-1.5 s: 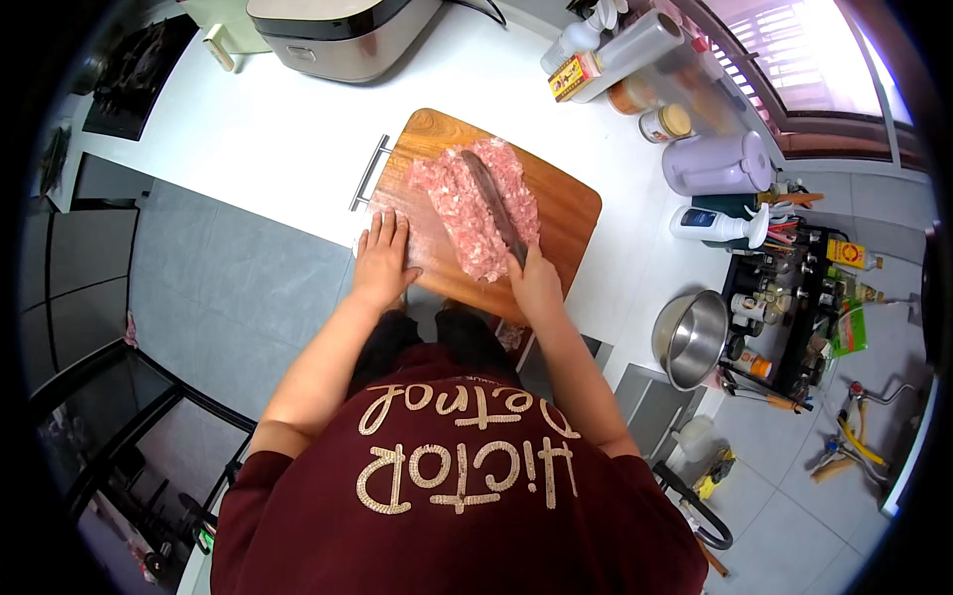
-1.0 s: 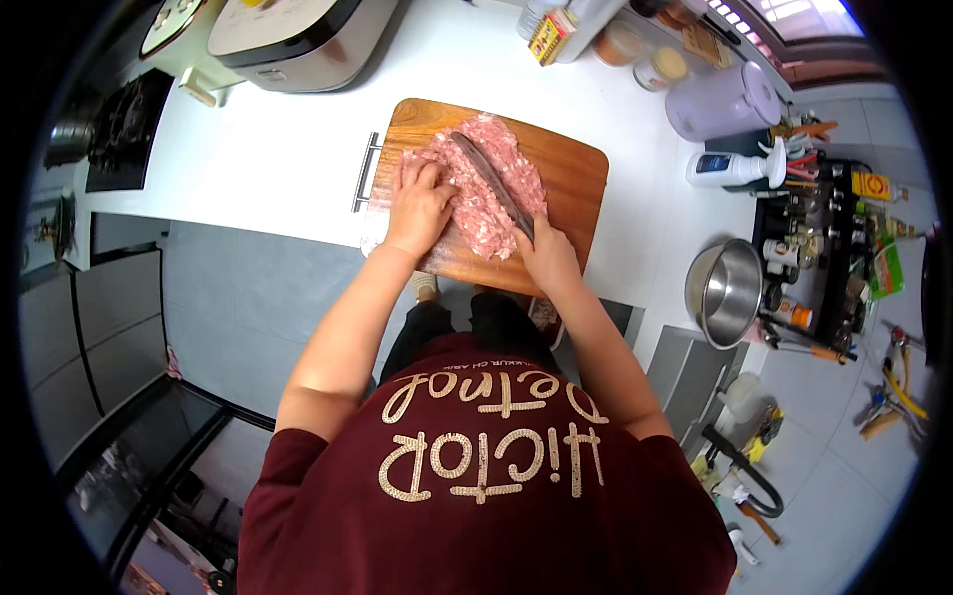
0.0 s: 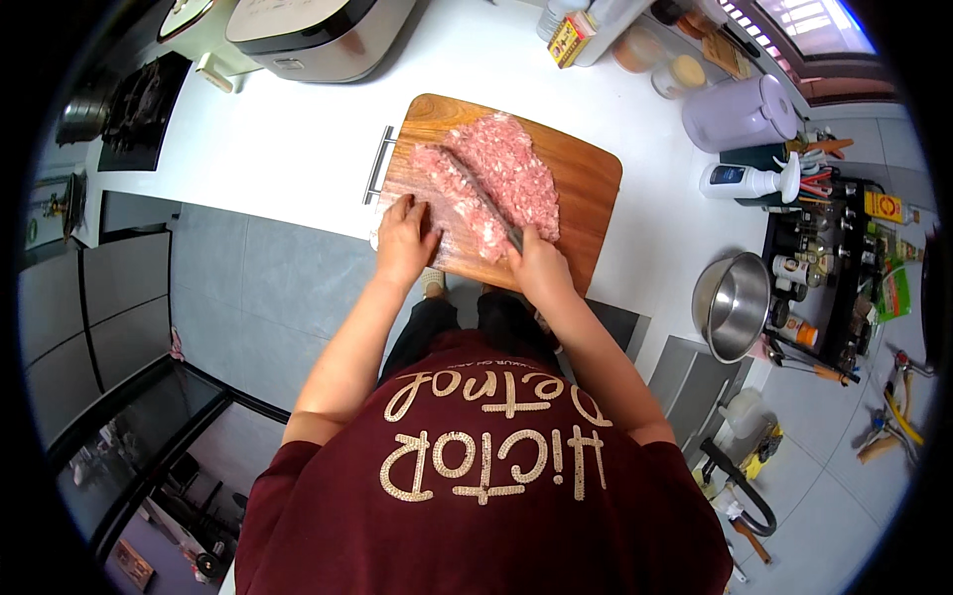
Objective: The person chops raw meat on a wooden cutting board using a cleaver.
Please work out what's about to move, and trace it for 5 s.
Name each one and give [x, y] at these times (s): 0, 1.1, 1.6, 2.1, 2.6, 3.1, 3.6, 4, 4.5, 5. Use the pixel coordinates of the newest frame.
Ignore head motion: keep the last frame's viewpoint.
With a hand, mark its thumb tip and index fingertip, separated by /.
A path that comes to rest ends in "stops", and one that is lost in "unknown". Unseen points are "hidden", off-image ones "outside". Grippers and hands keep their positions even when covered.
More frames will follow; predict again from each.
steel cleaver with dark handle: [481, 195] [483, 192] [469, 259] [503, 184] [516, 173] [486, 157] [498, 180] [490, 176] [519, 179] [509, 169]
left hand: [431, 231]/[423, 200] [432, 245]/[422, 208] [415, 246]/[415, 211] [408, 243]/[414, 210] [421, 245]/[416, 208] stops
right hand: [507, 246]/[525, 237] [511, 242]/[532, 234] [517, 296]/[535, 283] [543, 240]/[561, 227] [538, 225]/[558, 215] [514, 231]/[534, 215] [522, 233]/[544, 227] [517, 235]/[536, 226] [536, 233]/[555, 228] [528, 236]/[546, 227]

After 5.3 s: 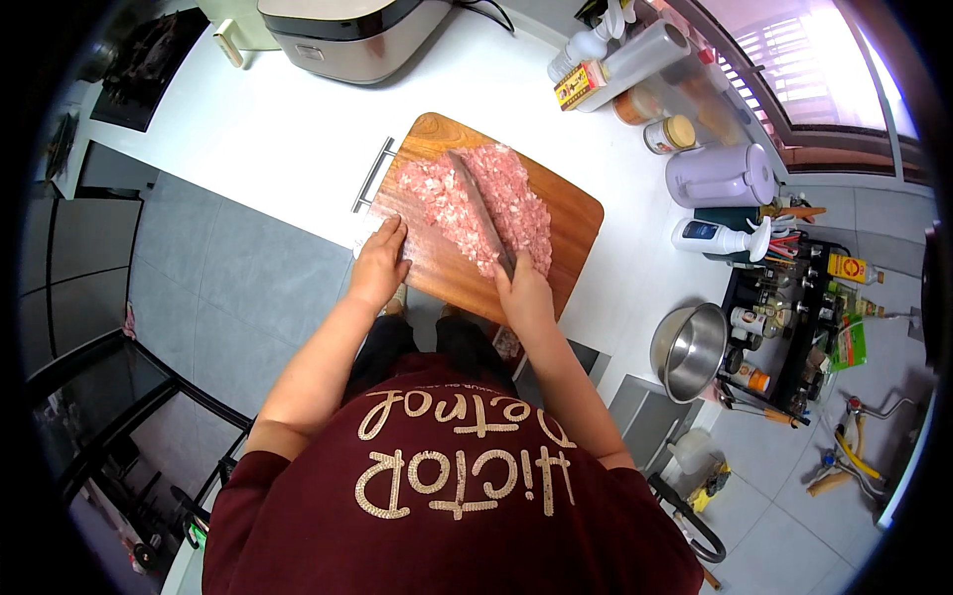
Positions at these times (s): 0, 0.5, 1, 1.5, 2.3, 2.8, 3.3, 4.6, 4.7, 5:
steel cleaver with dark handle: [481, 210] [488, 201] [501, 215] [504, 213] [576, 277] [547, 214] [493, 199] [481, 206] [481, 196] [485, 192]
right hand: [497, 267]/[517, 261] [502, 265]/[522, 257] [515, 269]/[532, 265] [514, 265]/[531, 263] [571, 316]/[565, 329] [510, 266]/[508, 272] [500, 258]/[519, 249] stops

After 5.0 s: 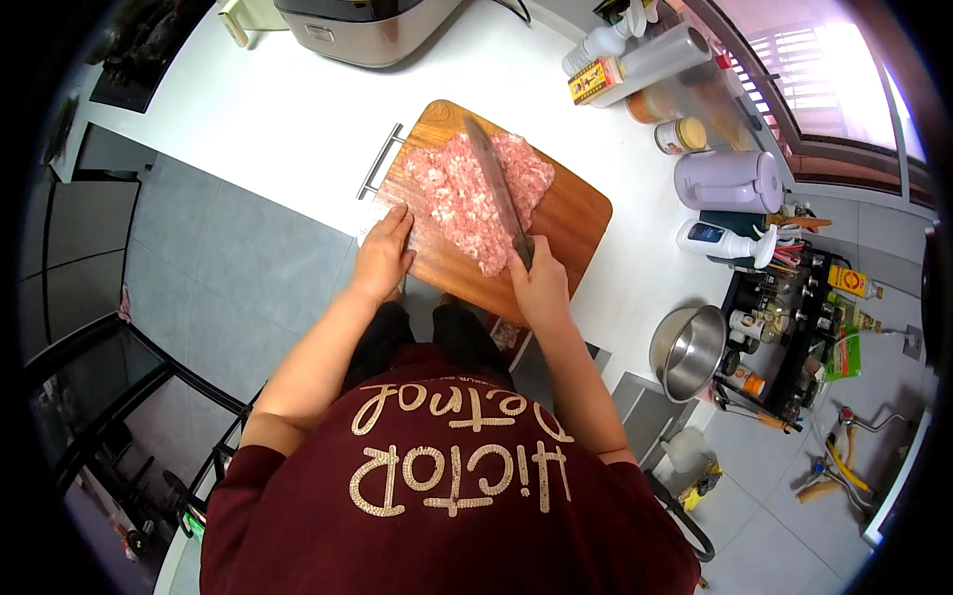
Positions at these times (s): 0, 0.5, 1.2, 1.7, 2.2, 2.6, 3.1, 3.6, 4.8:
steel cleaver with dark handle: [496, 184] [490, 203] [562, 196] [489, 173] [535, 157] [486, 188] [478, 195] [476, 208] [534, 207]
right hand: [509, 252]/[524, 243] [510, 256]/[522, 245] [576, 230]/[574, 241] [530, 216]/[541, 202] [535, 247]/[551, 236] [503, 256]/[520, 248] [500, 256]/[517, 245] [497, 254]/[516, 237] [546, 251]/[559, 252]

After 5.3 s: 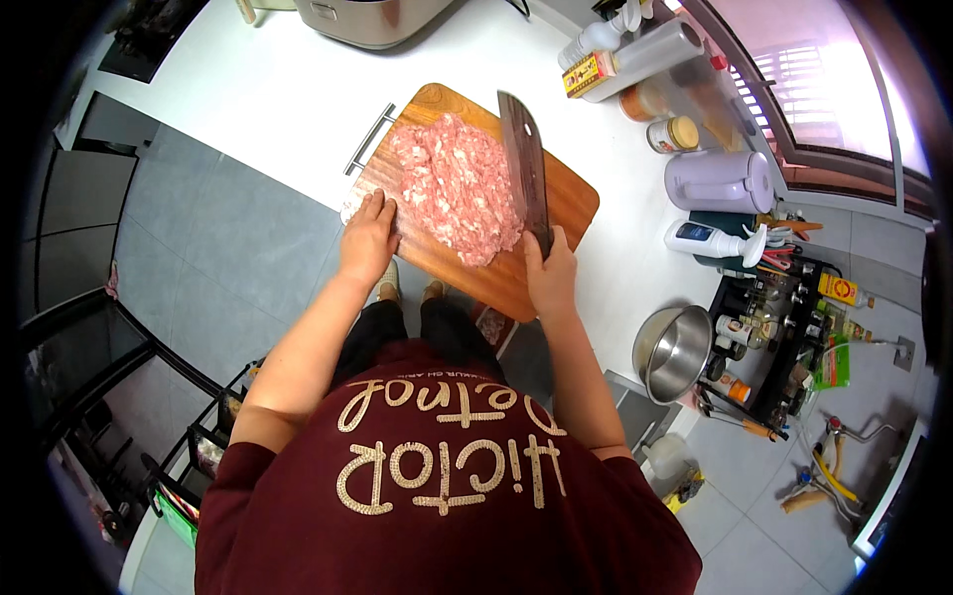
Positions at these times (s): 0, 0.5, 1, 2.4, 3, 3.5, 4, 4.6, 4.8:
steel cleaver with dark handle: [526, 167] [492, 192] [464, 196] [481, 278] [487, 205] [523, 152] [478, 169] [511, 176] [499, 167]
pile of minced raw meat: [459, 187] [459, 187] [459, 187] [459, 187] [463, 169] stops
right hand: [522, 238]/[535, 240] [505, 245]/[522, 242] [486, 248]/[504, 242] [532, 307]/[544, 292] [534, 236]/[550, 225] [525, 220]/[539, 214] [494, 222]/[513, 221] [514, 226]/[532, 227] [506, 230]/[523, 225]

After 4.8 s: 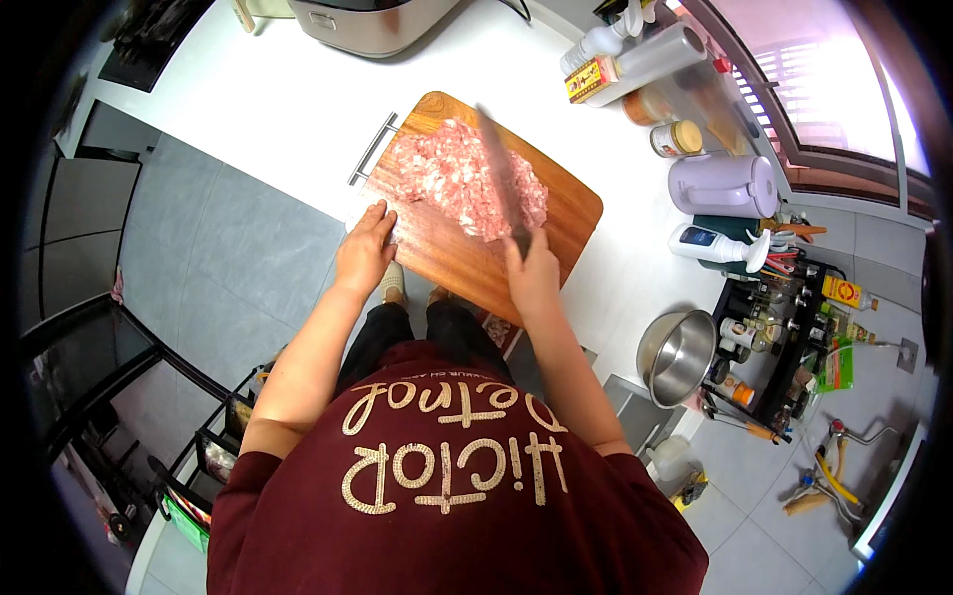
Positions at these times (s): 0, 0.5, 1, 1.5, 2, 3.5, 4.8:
steel cleaver with dark handle: [502, 176] [491, 178] [508, 193] [498, 180] [489, 186] [513, 205] [495, 179]
right hand: [509, 239]/[527, 233] [502, 238]/[518, 233] [514, 245]/[534, 243] [505, 247]/[522, 245] [500, 246]/[520, 243] [518, 259]/[534, 261] [492, 235]/[511, 234]

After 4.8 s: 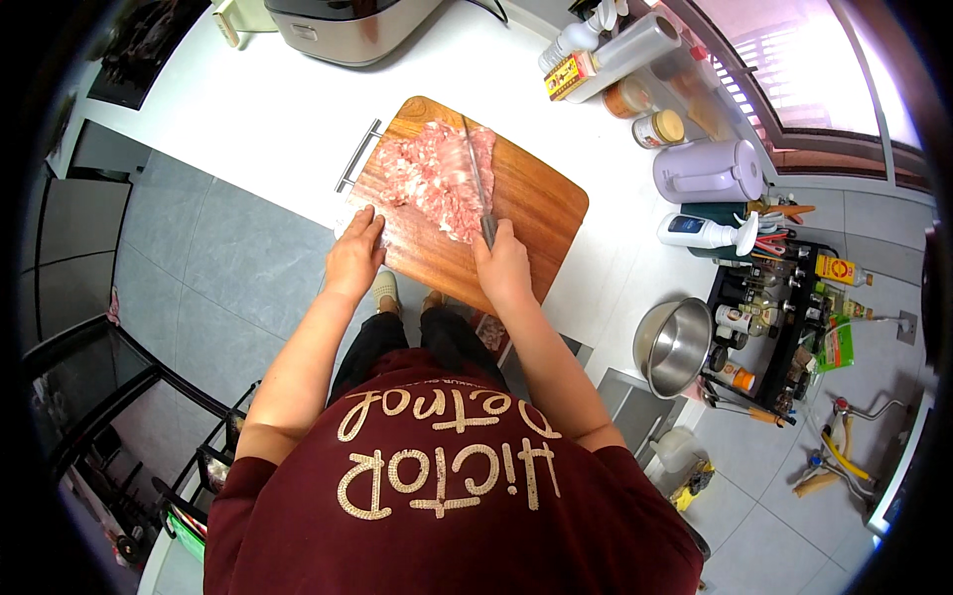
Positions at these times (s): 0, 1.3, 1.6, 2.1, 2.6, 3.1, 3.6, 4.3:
steel cleaver with dark handle: [478, 178] [484, 177] [472, 177] [500, 186] [530, 173] [464, 159] [479, 199] [453, 184]
right hand: [478, 233]/[497, 231] [488, 240]/[502, 236] [483, 243]/[498, 240] [514, 237]/[525, 234] [545, 202]/[549, 217] [514, 188]/[523, 176] [515, 257]/[532, 245] [465, 237]/[482, 232]

